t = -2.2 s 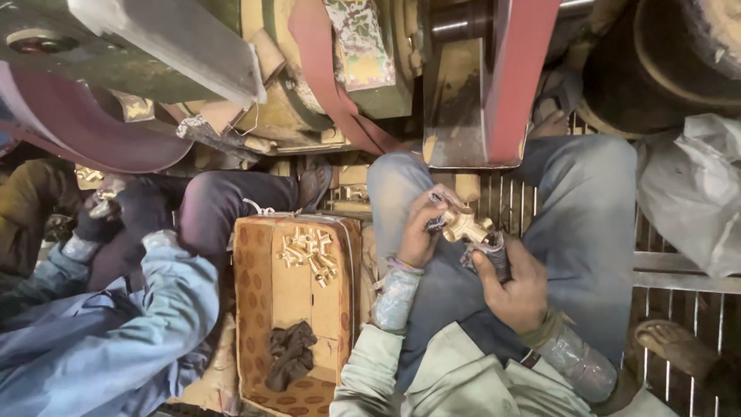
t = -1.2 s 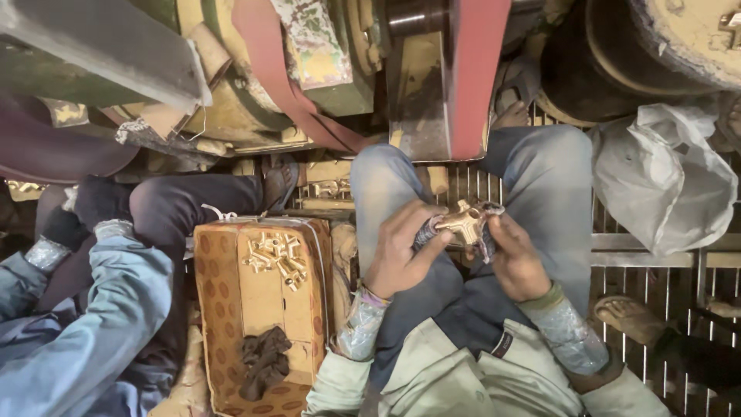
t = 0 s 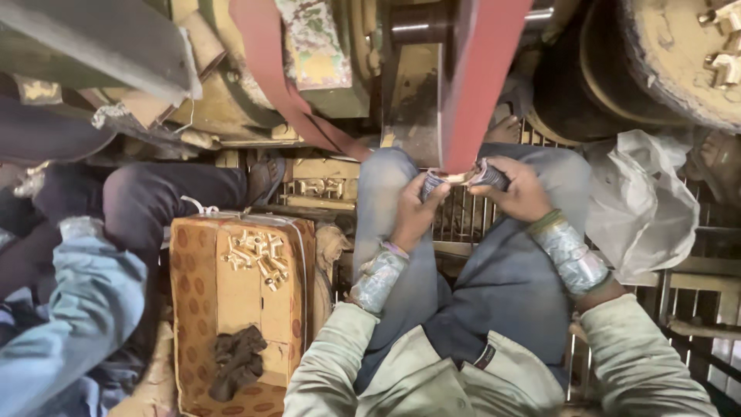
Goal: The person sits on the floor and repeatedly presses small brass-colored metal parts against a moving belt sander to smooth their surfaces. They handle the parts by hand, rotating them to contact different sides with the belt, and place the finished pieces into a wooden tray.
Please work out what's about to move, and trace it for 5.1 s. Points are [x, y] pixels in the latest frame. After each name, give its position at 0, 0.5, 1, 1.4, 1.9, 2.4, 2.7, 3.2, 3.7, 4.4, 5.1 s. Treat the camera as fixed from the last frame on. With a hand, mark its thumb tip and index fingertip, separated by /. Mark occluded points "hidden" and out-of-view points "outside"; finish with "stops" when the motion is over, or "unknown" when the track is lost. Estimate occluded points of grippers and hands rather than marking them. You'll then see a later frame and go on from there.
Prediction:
brass cross-shaped fitting: [457, 177] [468, 175] outside hidden hidden hidden hidden hidden hidden hidden hidden
brass cross-shaped fitting: hidden hidden hidden hidden hidden hidden [276, 256] [384, 220] [466, 250] [472, 227] [433, 198]
small purple-gray cloth pad: [431, 184] [437, 175] [448, 186] [451, 191] [355, 243] [288, 267] [273, 267] [367, 233] [433, 238] [435, 221] [406, 200]
small purple-gray cloth pad: [489, 177] [494, 180] [737, 64] [527, 147] [481, 188] [473, 192] [463, 192] [411, 224] [489, 250] [499, 232] [461, 209]
left hand: [448, 186]/[447, 181] [454, 181]/[455, 178] [458, 193]/[450, 187] [457, 194]/[452, 187] [368, 241]/[358, 231] [297, 263]/[279, 272] [273, 260]/[274, 263] [361, 224]/[375, 230] [426, 228]/[446, 225] [447, 222]/[445, 216] [410, 190]/[420, 192]
right hand: [471, 192]/[477, 170] [492, 162]/[487, 177] outside/[729, 56] [525, 156]/[543, 139] [477, 202]/[483, 180] [470, 205]/[478, 181] [459, 200]/[461, 188] [409, 247]/[412, 205] [492, 232]/[473, 240] [500, 238]/[492, 214] [458, 214]/[459, 199]

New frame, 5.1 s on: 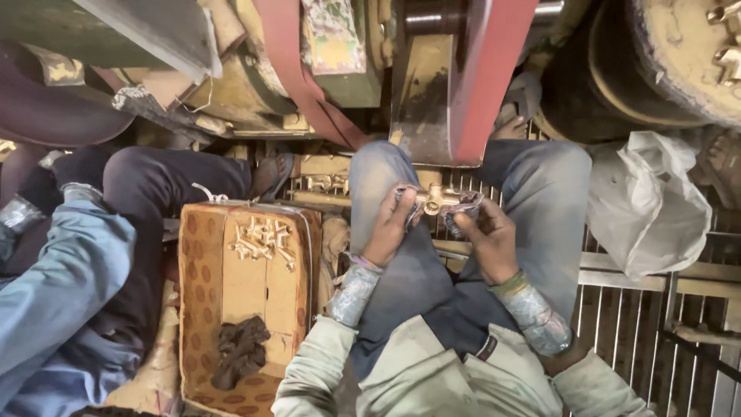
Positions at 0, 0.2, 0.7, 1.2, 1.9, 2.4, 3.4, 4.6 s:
brass cross-shaped fitting: [434, 200] [436, 179] [447, 168] [449, 170] [462, 214] [475, 165] [475, 177] [471, 213]
small purple-gray cloth pad: [408, 202] [408, 178] [421, 165] [431, 173] [429, 209] [440, 174] [444, 179] [445, 210]
small purple-gray cloth pad: [462, 212] [462, 191] [465, 183] [457, 185] [493, 218] [501, 167] [500, 214] [493, 223]
left hand: [412, 192]/[422, 193] [414, 168]/[420, 173] [431, 159]/[430, 165] [436, 171]/[430, 166] [438, 215]/[445, 198] [445, 167]/[452, 168] [447, 177]/[455, 172] [454, 211]/[459, 200]
right hand: [459, 217]/[460, 201] [456, 196]/[457, 184] [466, 177]/[462, 168] [464, 179]/[455, 169] [477, 227]/[486, 201] [490, 169]/[488, 157] [503, 208]/[496, 199] [491, 223]/[481, 212]

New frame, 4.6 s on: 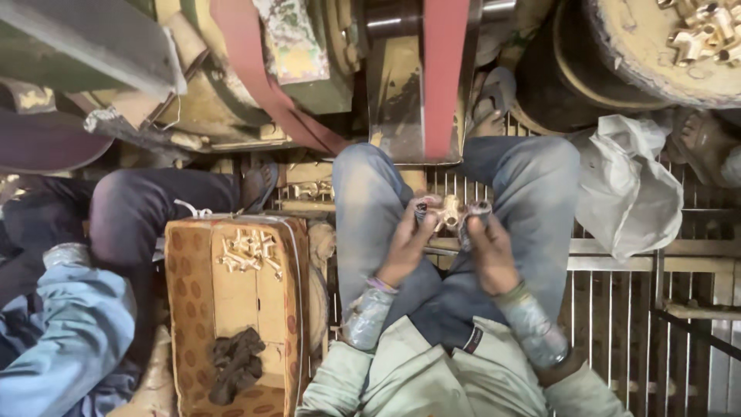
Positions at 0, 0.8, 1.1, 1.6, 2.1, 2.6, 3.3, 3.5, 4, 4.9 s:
brass cross-shaped fitting: [450, 214] [443, 166] [443, 167] [425, 178] [419, 166] [417, 176] [427, 164] [423, 171] [425, 207] [447, 166]
small purple-gray cloth pad: [424, 213] [427, 168] [435, 174] [401, 177] [398, 171] [395, 181] [405, 164] [402, 168] [402, 202] [423, 172]
small purple-gray cloth pad: [474, 222] [466, 163] [464, 166] [453, 184] [440, 176] [444, 183] [451, 175] [446, 176] [458, 210] [472, 161]
left hand: [432, 214]/[437, 202] [428, 166]/[438, 158] [432, 165]/[442, 157] [409, 186]/[413, 169] [410, 173]/[406, 162] [408, 185]/[403, 168] [413, 163]/[418, 161] [409, 165]/[416, 170] [408, 212]/[412, 194] [433, 177]/[437, 169]
right hand: [470, 222]/[461, 213] [456, 163]/[462, 164] [455, 168]/[462, 161] [453, 188]/[450, 172] [446, 169]/[434, 163] [445, 183]/[436, 172] [449, 170]/[443, 166] [445, 170]/[438, 168] [455, 226]/[457, 196] [465, 175]/[462, 160]

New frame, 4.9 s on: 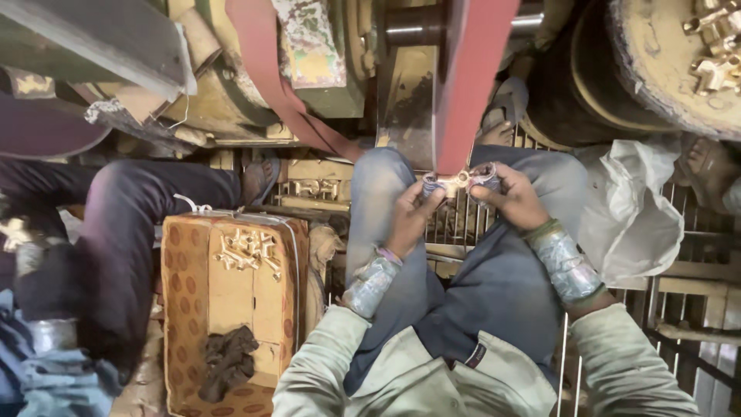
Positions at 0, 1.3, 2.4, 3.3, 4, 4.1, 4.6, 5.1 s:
brass cross-shaped fitting: [456, 182] [455, 180] [437, 186] [443, 173] [456, 261] [451, 258] [467, 216] [449, 180]
small purple-gray cloth pad: [432, 185] [430, 182] [407, 185] [432, 183] [430, 237] [426, 238] [432, 214] [425, 182]
small purple-gray cloth pad: [483, 178] [485, 183] [468, 202] [455, 189] [484, 241] [483, 235] [489, 218] [476, 180]
left hand: [441, 192]/[445, 183] [436, 183]/[444, 183] [410, 186]/[424, 175] [441, 188]/[428, 172] [434, 244]/[438, 233] [431, 244]/[435, 231] [435, 215]/[441, 207] [418, 170]/[432, 174]
right hand: [475, 192]/[472, 176] [482, 183]/[477, 173] [460, 202]/[462, 190] [465, 177]/[446, 176] [481, 259]/[469, 235] [478, 254]/[468, 230] [476, 229]/[474, 204] [461, 189]/[463, 171]

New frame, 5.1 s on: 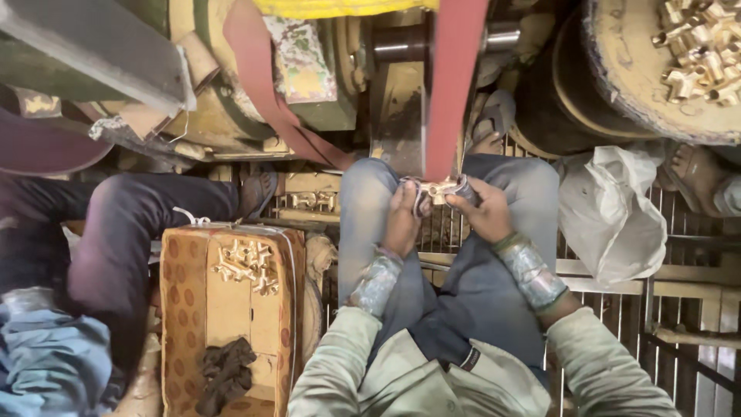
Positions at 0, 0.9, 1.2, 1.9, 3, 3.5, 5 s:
brass cross-shaped fitting: [438, 191] [435, 205] [428, 190] [430, 205] [447, 238] [451, 232] [414, 204]
small purple-gray cloth pad: [416, 193] [401, 202] [398, 186] [408, 216] [407, 234] [413, 231] [387, 202]
small purple-gray cloth pad: [463, 191] [457, 216] [448, 201] [438, 223] [476, 240] [479, 235] [442, 211]
left hand: [408, 182]/[422, 187] [402, 199]/[413, 194] [402, 183]/[410, 183] [416, 220]/[410, 199] [417, 238]/[419, 227] [422, 233]/[423, 223] [391, 200]/[400, 197]
right hand: [449, 200]/[451, 183] [449, 219]/[448, 205] [447, 197]/[441, 189] [442, 213]/[428, 205] [462, 253]/[473, 223] [466, 246]/[472, 221] [433, 217]/[437, 202]

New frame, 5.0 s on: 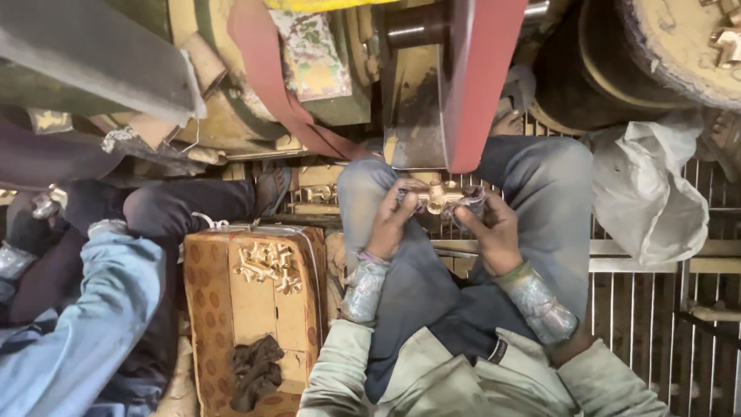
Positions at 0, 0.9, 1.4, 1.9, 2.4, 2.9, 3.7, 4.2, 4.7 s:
brass cross-shaped fitting: [439, 198] [436, 179] [436, 224] [455, 239] [456, 275] [478, 245] [474, 212] [468, 192] [472, 191]
small purple-gray cloth pad: [410, 197] [417, 180] [404, 219] [422, 232] [448, 241] [437, 248] [446, 219] [442, 197] [447, 194]
small purple-gray cloth pad: [469, 204] [466, 193] [473, 234] [483, 253] [480, 283] [498, 262] [496, 220] [490, 191] [493, 191]
left hand: [415, 195]/[424, 191] [423, 172]/[425, 185] [413, 217]/[423, 208] [428, 227]/[434, 226] [456, 240]/[466, 245] [430, 240]/[451, 238] [458, 226]/[460, 202] [456, 199]/[453, 182] [459, 195]/[457, 183]
right hand: [460, 211]/[462, 194] [460, 188]/[462, 188] [455, 243]/[466, 214] [480, 265]/[482, 232] [487, 276]/[464, 275] [498, 260]/[486, 253] [488, 231]/[490, 203] [480, 202]/[480, 182] [488, 180]/[478, 188]

